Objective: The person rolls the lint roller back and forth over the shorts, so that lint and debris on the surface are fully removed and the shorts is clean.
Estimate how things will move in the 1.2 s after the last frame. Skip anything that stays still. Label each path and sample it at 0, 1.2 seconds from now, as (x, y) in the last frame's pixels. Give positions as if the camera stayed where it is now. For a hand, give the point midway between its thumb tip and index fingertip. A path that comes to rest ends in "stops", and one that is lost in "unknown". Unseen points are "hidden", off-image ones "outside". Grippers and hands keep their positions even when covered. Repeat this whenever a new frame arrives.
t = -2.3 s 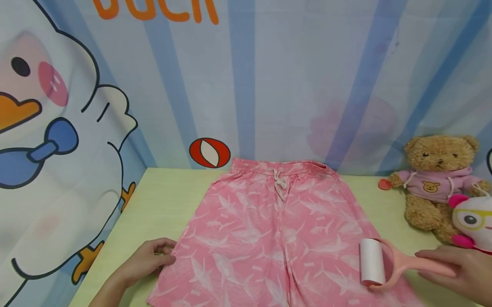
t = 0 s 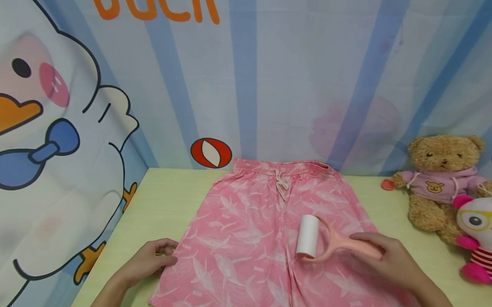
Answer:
pink lint roller with white roll: (335, 241) (394, 205)
right hand: (343, 237) (391, 212)

